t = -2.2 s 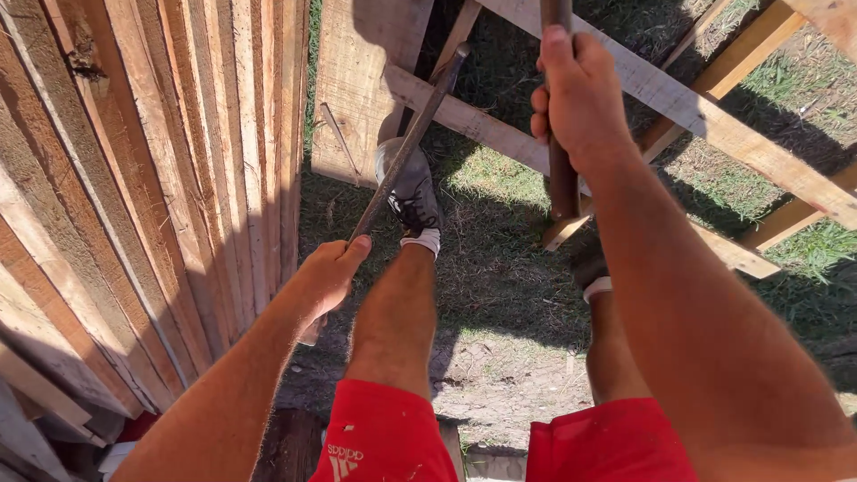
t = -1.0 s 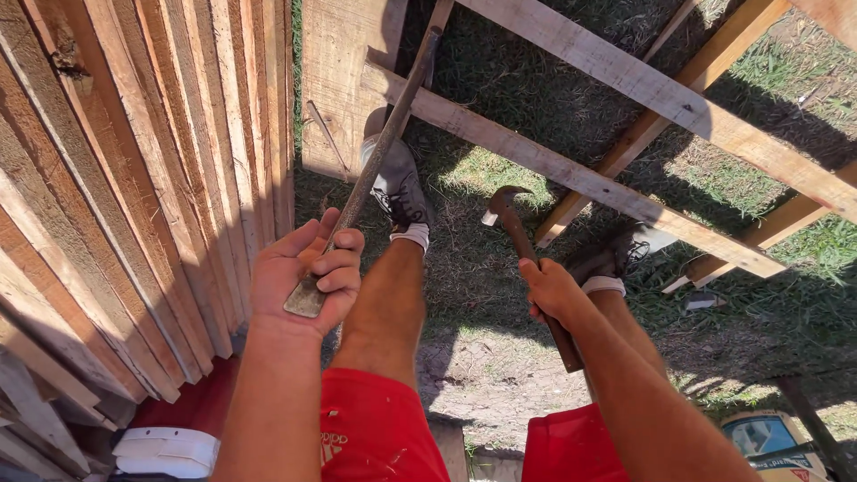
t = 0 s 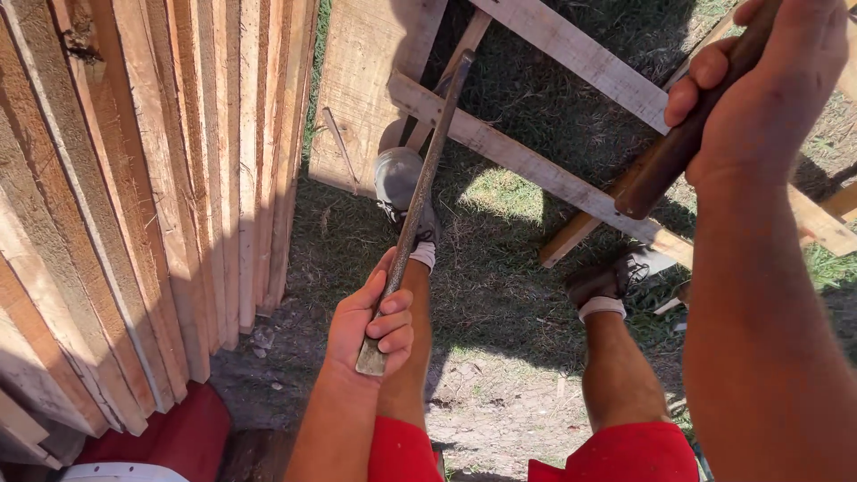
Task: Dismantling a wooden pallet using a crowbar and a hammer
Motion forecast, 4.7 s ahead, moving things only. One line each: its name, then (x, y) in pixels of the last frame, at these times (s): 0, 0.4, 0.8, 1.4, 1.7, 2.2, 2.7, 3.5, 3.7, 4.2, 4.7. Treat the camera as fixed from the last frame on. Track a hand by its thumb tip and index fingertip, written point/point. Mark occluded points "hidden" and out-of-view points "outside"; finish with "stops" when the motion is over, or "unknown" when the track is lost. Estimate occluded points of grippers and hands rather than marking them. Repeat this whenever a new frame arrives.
metal crowbar: (418, 204) (415, 201) (407, 199) (402, 206) (389, 203) (393, 207) (399, 186) (538, 24) (517, 101) (366, 161) (554, 250)
claw hammer: (734, 74) (656, 47) (547, 150) (559, 329) (588, 290) (595, 330) (627, 254) (637, 297) (672, 226) (657, 311) (798, 400)
left hand: (381, 275)/(390, 251) (379, 274)/(389, 248) (368, 277)/(383, 250) (374, 263)/(388, 267) (365, 277)/(348, 289) (373, 292)/(356, 299) (368, 267)/(380, 218) (572, 34)/outside (540, 101)/(534, 68) (334, 252)/(319, 200) (533, 339)/(535, 327)
right hand: (776, 4)/(728, 35) outside/(642, 32) (529, 146)/(522, 174) (540, 300)/(543, 320) (577, 275)/(575, 299) (586, 310)/(587, 333) (617, 240)/(607, 267) (627, 273)/(630, 302) (671, 225)/(658, 245) (656, 301)/(645, 324) (799, 385)/(783, 405)

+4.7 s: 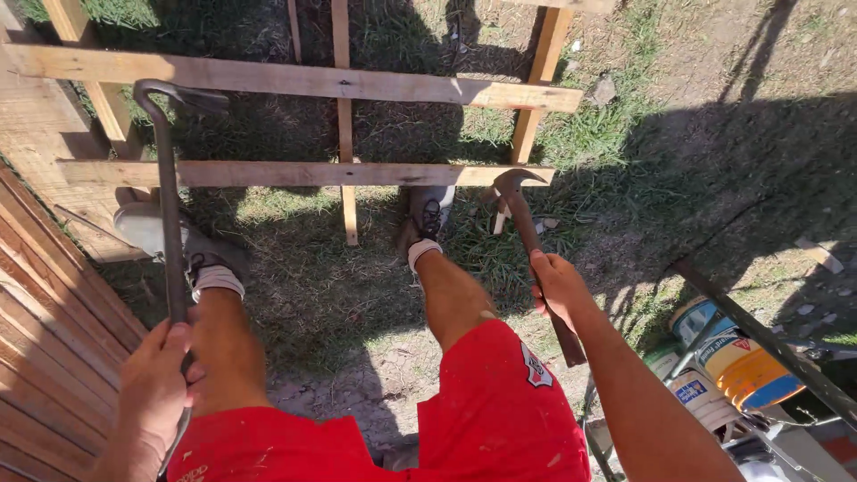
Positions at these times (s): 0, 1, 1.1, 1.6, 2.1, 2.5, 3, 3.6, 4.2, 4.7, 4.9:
metal crowbar: (173, 248) (371, 321) (385, 324) (511, 246) (523, 240) (528, 237) (531, 237) (535, 237) (531, 238) (539, 235) (538, 238)
claw hammer: (540, 265) (614, 343) (617, 343) (632, 307) (625, 284) (623, 243) (580, 192) (586, 176) (641, 138) (661, 128) (580, 180)
left hand: (183, 325)/(203, 312) (359, 395)/(362, 390) (380, 381)/(381, 381) (517, 292)/(501, 279) (538, 275)/(525, 263) (536, 269)/(523, 264) (539, 269)/(539, 266) (542, 266)/(541, 269) (540, 268)/(536, 271) (547, 262)/(548, 273) (546, 265)/(545, 272)
right hand: (533, 251)/(532, 275) (610, 336)/(605, 356) (611, 326)/(607, 347) (629, 296)/(620, 312) (622, 278)/(614, 295) (620, 238)/(614, 254) (579, 184)/(579, 198) (583, 163)/(582, 178) (628, 109)/(621, 116) (657, 106)/(651, 117) (587, 168)/(592, 179)

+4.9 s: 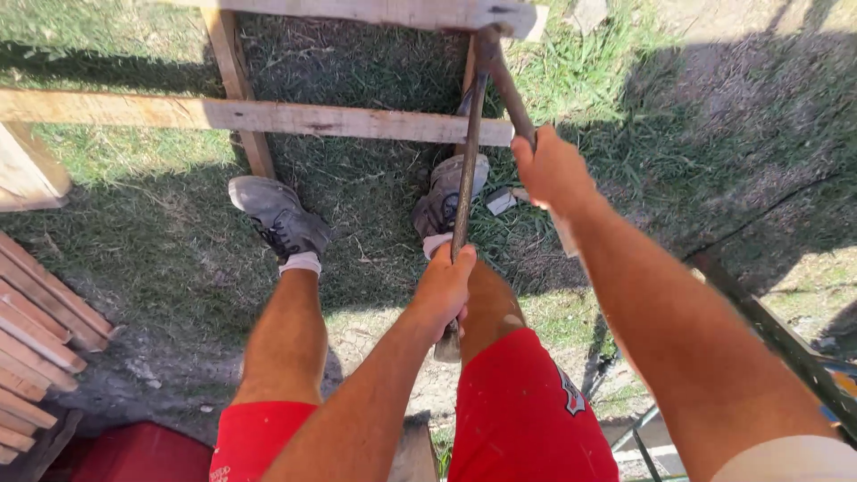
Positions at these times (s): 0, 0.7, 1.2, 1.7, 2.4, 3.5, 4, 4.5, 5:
metal crowbar: (463, 212) (463, 206) (464, 217) (470, 215) (478, 214) (456, 234) (479, 215) (480, 215) (462, 171)
claw hammer: (526, 134) (604, 64) (613, 64) (568, 133) (528, 239) (464, 282) (573, 185) (510, 226) (531, 169)
left hand: (467, 249)/(473, 259) (468, 245)/(475, 258) (470, 262)/(473, 270) (480, 263)/(482, 248) (476, 268)/(464, 251) (441, 302)/(445, 312) (478, 271)/(480, 242) (476, 264)/(473, 239) (480, 202)/(465, 180)
right hand: (533, 116)/(545, 133) (594, 29)/(589, 56) (603, 21)/(600, 38) (564, 130)/(559, 156) (516, 237)/(515, 247) (451, 287)/(454, 297) (568, 183)/(557, 203) (503, 229)/(498, 247) (526, 170)/(524, 186)

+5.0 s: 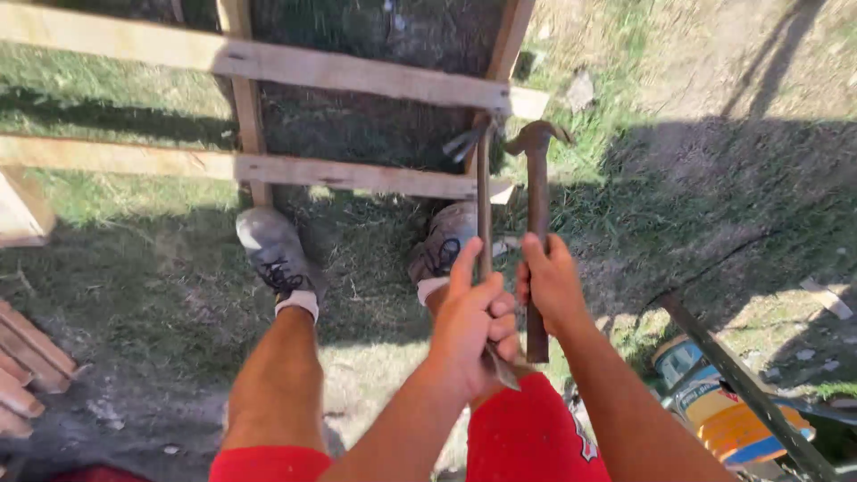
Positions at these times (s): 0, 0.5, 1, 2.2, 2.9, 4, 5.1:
metal crowbar: (485, 241) (449, 264) (487, 266) (487, 280) (488, 287) (494, 281) (502, 283)
claw hammer: (538, 234) (570, 312) (571, 300) (534, 196) (684, 154) (500, 187) (500, 187)
left hand: (502, 273)/(484, 247) (434, 300)/(441, 341) (474, 301)/(487, 342) (477, 305)/(491, 348) (477, 315)/(490, 360) (491, 346)/(481, 347) (498, 338)/(498, 341)
right hand: (534, 236)/(531, 248) (562, 308)/(559, 319) (567, 298)/(560, 310) (547, 187)/(542, 213) (675, 142)/(645, 153) (482, 310)/(486, 303) (497, 284)/(511, 258)

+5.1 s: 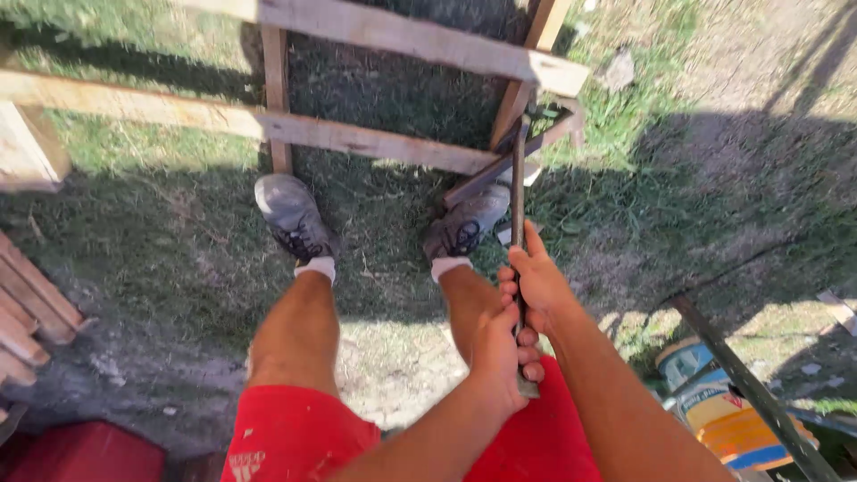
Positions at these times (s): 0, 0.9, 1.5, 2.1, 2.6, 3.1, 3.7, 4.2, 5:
metal crowbar: (518, 244) (528, 226) (494, 241) (485, 254) (513, 243) (528, 234) (495, 244) (489, 246) (494, 228)
left hand: (512, 299)/(512, 302) (528, 281)/(528, 283) (479, 311)/(485, 323) (461, 323)/(468, 329) (508, 291)/(503, 267) (529, 270)/(531, 281) (488, 336)/(488, 337) (477, 316)/(488, 330) (486, 293)/(506, 295)
right hand: (512, 244)/(527, 219) (518, 225)/(536, 198) (484, 264)/(506, 233) (466, 283)/(494, 257) (531, 260)/(498, 251) (533, 248)/(516, 258) (470, 272)/(467, 285) (468, 259)/(462, 272) (491, 237)/(495, 221)

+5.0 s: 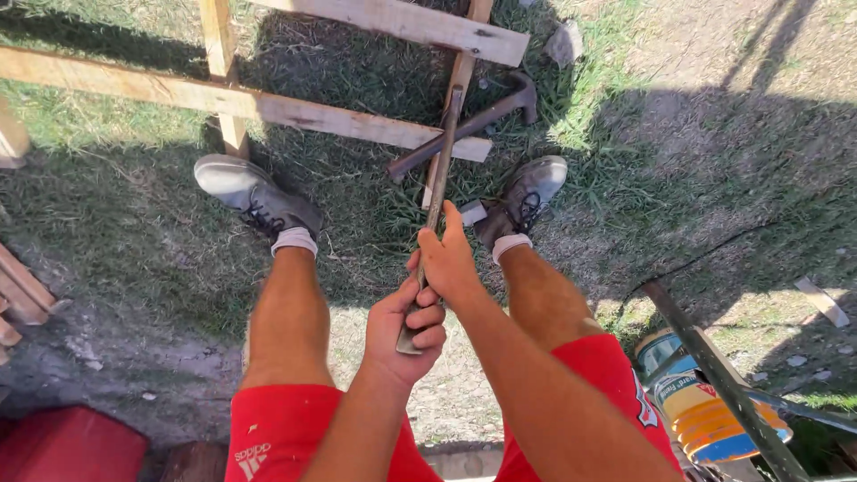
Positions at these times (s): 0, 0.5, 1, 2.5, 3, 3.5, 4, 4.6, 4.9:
metal crowbar: (434, 214) (445, 207) (446, 225) (477, 208) (441, 230) (446, 218) (454, 228) (466, 215) (473, 219)
left hand: (420, 277)/(438, 279) (431, 259)/(437, 269) (435, 295)/(433, 303) (480, 265)/(497, 272) (430, 291)/(434, 321) (428, 307)/(429, 322) (412, 307)/(409, 308) (470, 252)/(478, 244) (482, 243)/(484, 231)
right hand: (433, 224)/(441, 210) (444, 210)/(459, 184) (440, 239)/(458, 205) (472, 216)/(485, 186) (437, 228)/(438, 232) (445, 223)/(436, 237) (432, 236)/(434, 247) (469, 168)/(462, 202) (474, 163)/(463, 189)

